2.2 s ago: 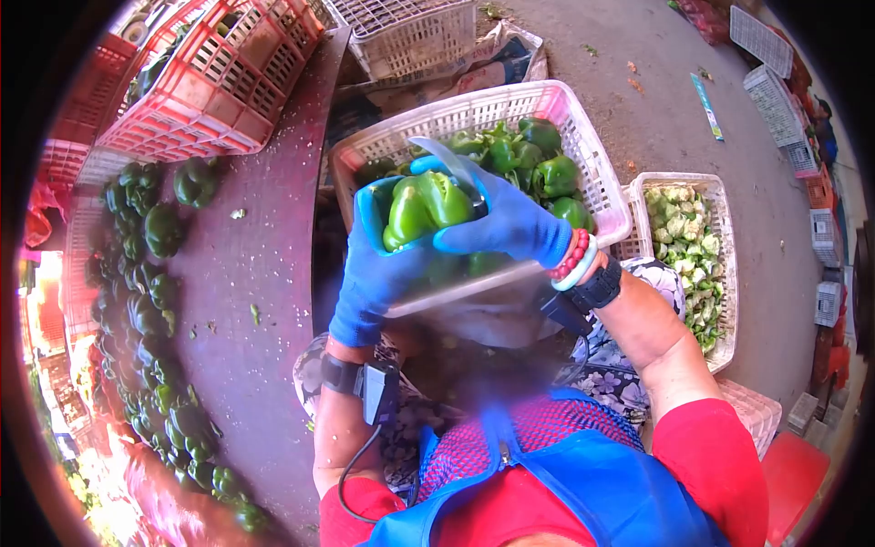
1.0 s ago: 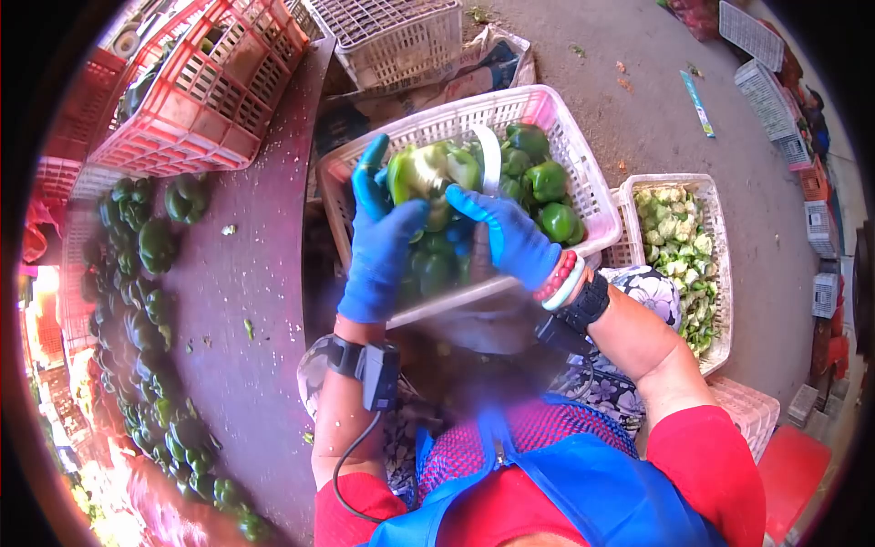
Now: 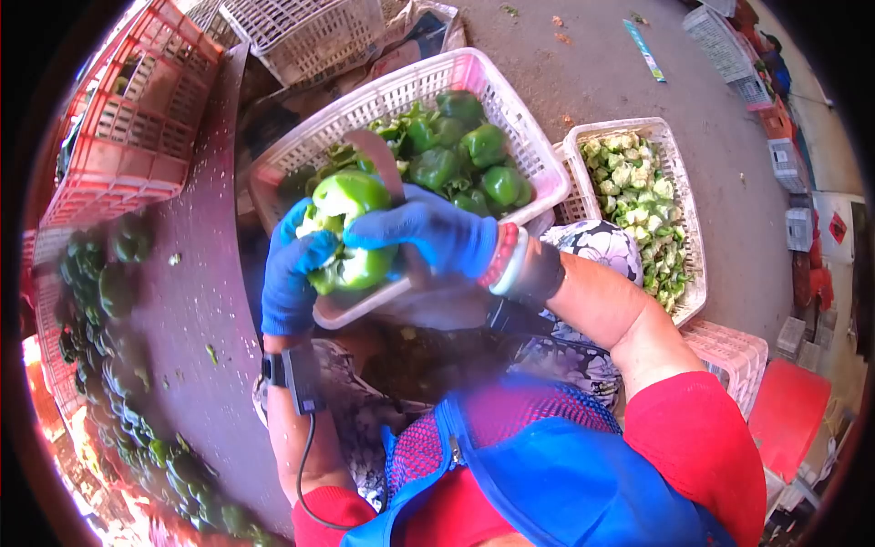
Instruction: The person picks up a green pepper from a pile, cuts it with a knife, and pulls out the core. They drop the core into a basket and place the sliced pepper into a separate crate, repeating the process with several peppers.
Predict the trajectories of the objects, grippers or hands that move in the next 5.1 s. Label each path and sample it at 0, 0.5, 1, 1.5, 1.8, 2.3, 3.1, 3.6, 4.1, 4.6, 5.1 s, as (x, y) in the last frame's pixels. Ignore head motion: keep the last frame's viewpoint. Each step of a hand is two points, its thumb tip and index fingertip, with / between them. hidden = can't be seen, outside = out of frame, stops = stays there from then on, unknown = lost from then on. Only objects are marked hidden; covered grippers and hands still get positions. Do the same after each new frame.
curved knife with wooden handle: (387, 175) (401, 166) (396, 156) (379, 176) (388, 179) (381, 151) (355, 125) (317, 169) (324, 122) (300, 177) (312, 144)
green bell pepper: (347, 230) (384, 229) (370, 221) (327, 208) (269, 185) (332, 182) (288, 194) (309, 211) (234, 228) (296, 202) (300, 211)
left hand: (322, 237)/(335, 197) (392, 261)/(395, 202) (373, 247)/(349, 208) (309, 217)/(310, 192) (288, 193)/(274, 194) (333, 224)/(340, 190) (307, 209)/(290, 204) (329, 227)/(309, 205) (230, 209)/(243, 209) (303, 231)/(305, 197) (308, 228)/(309, 206)
right hand: (359, 230)/(330, 226) (392, 227)/(367, 212) (374, 220)/(361, 227) (367, 211)/(349, 228) (365, 227)/(348, 221) (336, 205)/(332, 178) (369, 142)/(363, 123) (300, 220)/(288, 181) (296, 161)/(312, 131) (301, 220)/(288, 182) (282, 175)/(278, 161)

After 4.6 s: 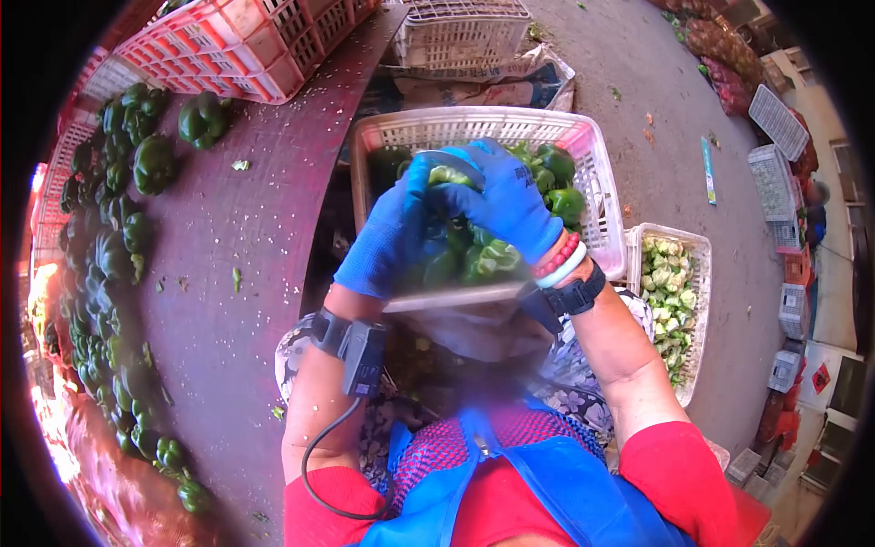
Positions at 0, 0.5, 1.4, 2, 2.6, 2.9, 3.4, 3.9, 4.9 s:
curved knife with wooden handle: (458, 159) (500, 139) (476, 159) (482, 159) (478, 214) (459, 215) (453, 208) (392, 243) (473, 198)
green bell pepper: (446, 178) (450, 188) (452, 190) (434, 166) (211, 360) hidden hidden hidden hidden
green bell pepper: hidden hidden hidden hidden (168, 461) (168, 461) (159, 434) (321, 237) (430, 262)
left hand: (446, 207)/(457, 179) (447, 208)/(452, 188) (463, 196)/(452, 181) (434, 179)/(437, 187) (215, 387)/(225, 388) (239, 517)/(246, 524) (163, 423)/(155, 428) (327, 265)/(295, 220) (405, 267)/(415, 220)
right hand: (439, 197)/(443, 156) (462, 148)/(454, 133) (464, 172)/(468, 159) (448, 180)/(454, 139) (458, 198)/(458, 201) (440, 197)/(430, 200) (441, 195)/(426, 201) (394, 267)/(383, 213) (447, 266)/(414, 225)

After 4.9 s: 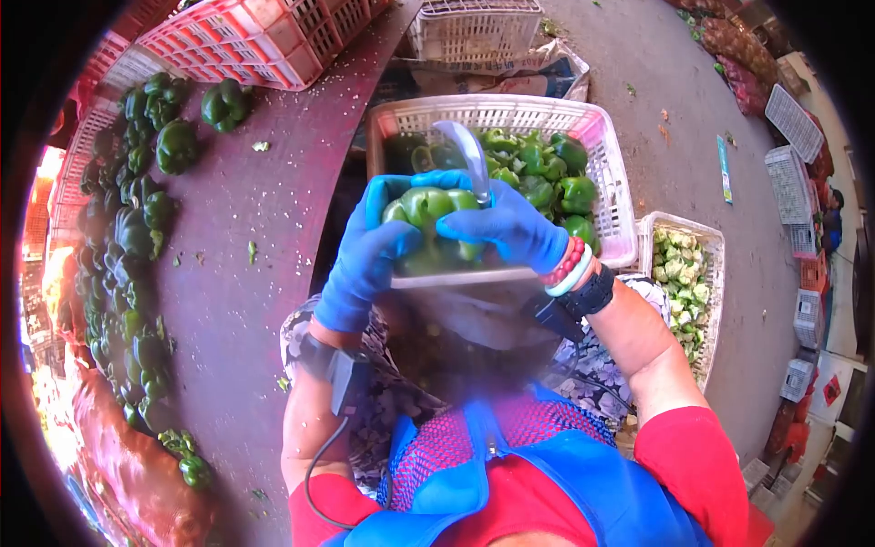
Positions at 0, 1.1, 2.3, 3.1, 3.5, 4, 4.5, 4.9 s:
curved knife with wooden handle: (473, 164) (518, 153) (516, 171) (532, 154) (528, 155) (452, 163) (511, 132) (468, 171)
green bell pepper: (432, 223) (426, 217) (469, 179) (453, 173) (439, 164) (452, 163) (449, 193) (457, 187)
left hand: (408, 228)/(420, 188) (404, 214)/(416, 182) (448, 209)/(451, 180) (441, 195)/(438, 180) (437, 181)/(436, 167) (440, 188)/(441, 180) (447, 185)/(445, 173) (457, 190)/(452, 181)
right hand: (446, 225)/(419, 191) (485, 185)/(485, 176) (489, 220)/(477, 166) (522, 188)/(487, 177) (505, 194)/(508, 144) (458, 188)/(468, 172) (500, 153)/(509, 133) (469, 198)/(459, 175)

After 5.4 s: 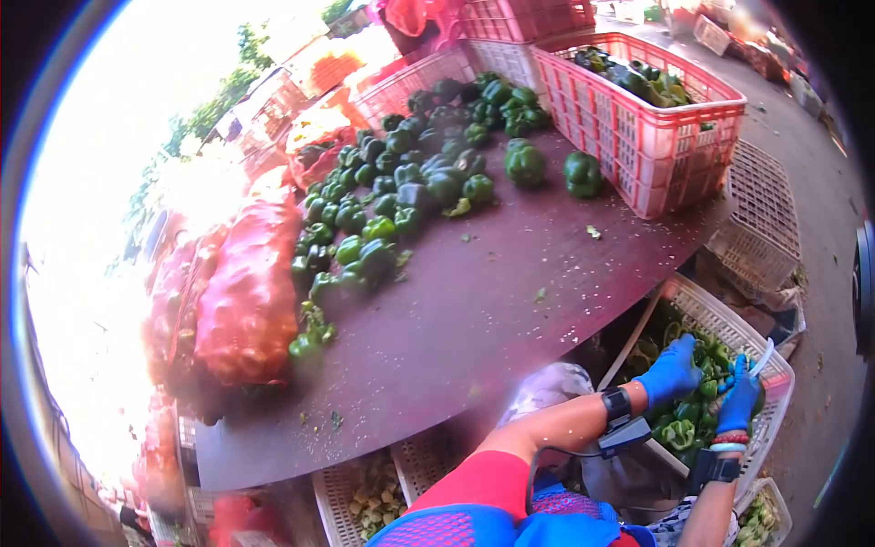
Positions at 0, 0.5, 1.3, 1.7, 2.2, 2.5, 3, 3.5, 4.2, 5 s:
curved knife with wooden handle: (749, 371) (724, 362) (715, 392) (692, 387) (678, 376) (719, 376) (723, 357) (695, 373) (692, 384) (721, 382)
green bell pepper: (302, 350) (302, 350) (302, 344) (364, 313) (599, 317) (697, 357) (688, 355) (690, 347) (693, 354) (694, 391)
left hand: (694, 360)/(689, 342) (686, 353)/(686, 343) (302, 337)/(293, 347) (367, 317)/(353, 296) (599, 335)/(595, 287) (688, 388)/(692, 327) (680, 379)/(687, 343) (684, 364)/(685, 337) (694, 372)/(688, 343) (681, 420)/(699, 361)
right hand: (741, 358)/(739, 357) (704, 379)/(706, 359) (715, 374)/(708, 375) (687, 363)/(683, 363) (684, 362)/(660, 354) (721, 368)/(710, 340) (705, 378)/(714, 339) (700, 389)/(733, 338) (691, 397)/(726, 358) (697, 401)/(706, 361)

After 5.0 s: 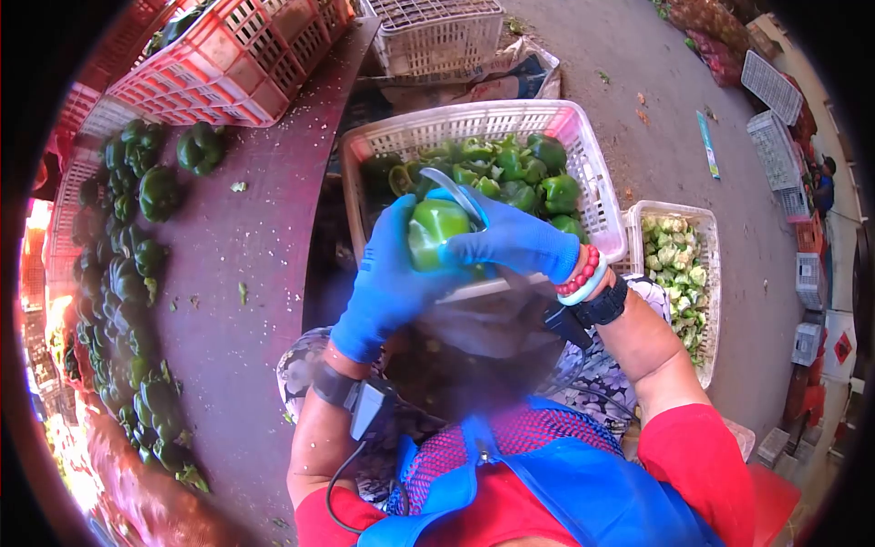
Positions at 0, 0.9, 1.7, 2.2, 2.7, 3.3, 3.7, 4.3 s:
curved knife with wooden handle: (461, 198) (476, 198) (484, 199) (499, 177) (415, 206) (467, 204) (499, 203) (363, 229)
green bell pepper: (440, 234) (373, 187) (447, 240) (441, 207) hidden hidden hidden hidden
bunch of green pepper scraps: (193, 477) (193, 477) (193, 477) (193, 477) (193, 477) (193, 477) (184, 478) (205, 460)
left hand: (457, 274)/(416, 201) (310, 175)/(362, 153) (441, 244)/(427, 234) (301, 173)/(319, 174) (252, 362)/(245, 344) (277, 505)/(285, 511) (190, 470)/(182, 485) (199, 467)/(193, 462)
right hand: (443, 251)/(425, 192) (464, 236)/(472, 185) (459, 259)/(439, 210) (456, 211)/(453, 171) (413, 248)/(415, 233) (413, 269)/(409, 248) (478, 184)/(474, 189) (353, 233)/(354, 236)

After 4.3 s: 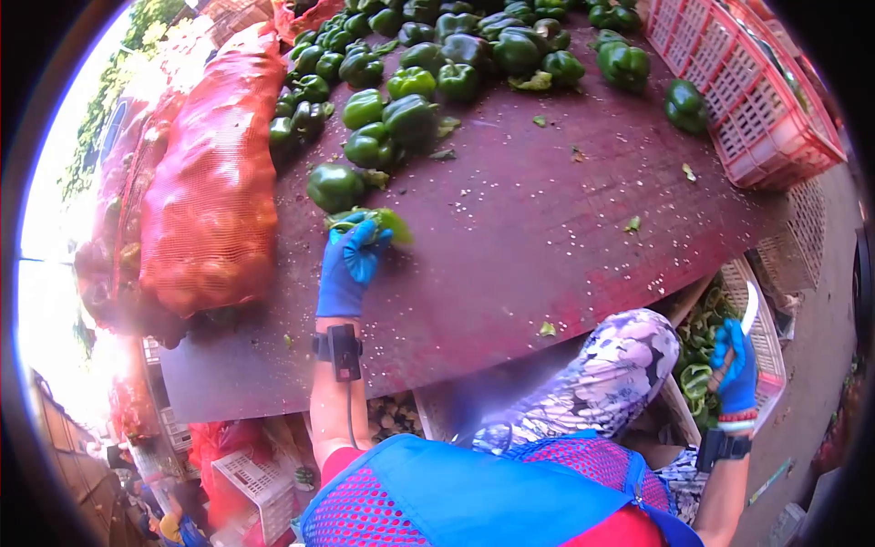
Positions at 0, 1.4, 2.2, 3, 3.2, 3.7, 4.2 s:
curved knife with wooden handle: (738, 335) (778, 370) (791, 381) (763, 396) (757, 393) (761, 388) (762, 377)
bunch of green pepper scraps: (372, 224) (764, 333) (766, 371) (607, 297) hidden hidden hidden
left hand: (368, 224)/(367, 211) (767, 344)/(768, 346) (770, 366)/(772, 358) (613, 329)/(606, 308) (494, 339)/(476, 325) (724, 265)/(716, 252) (556, 88)/(539, 76)
right hand: (735, 329)/(727, 325) (767, 383)/(769, 365) (787, 372)/(776, 374) (778, 382)/(775, 370) (774, 374)/(770, 362) (774, 368)/(769, 358) (771, 360)/(766, 351)

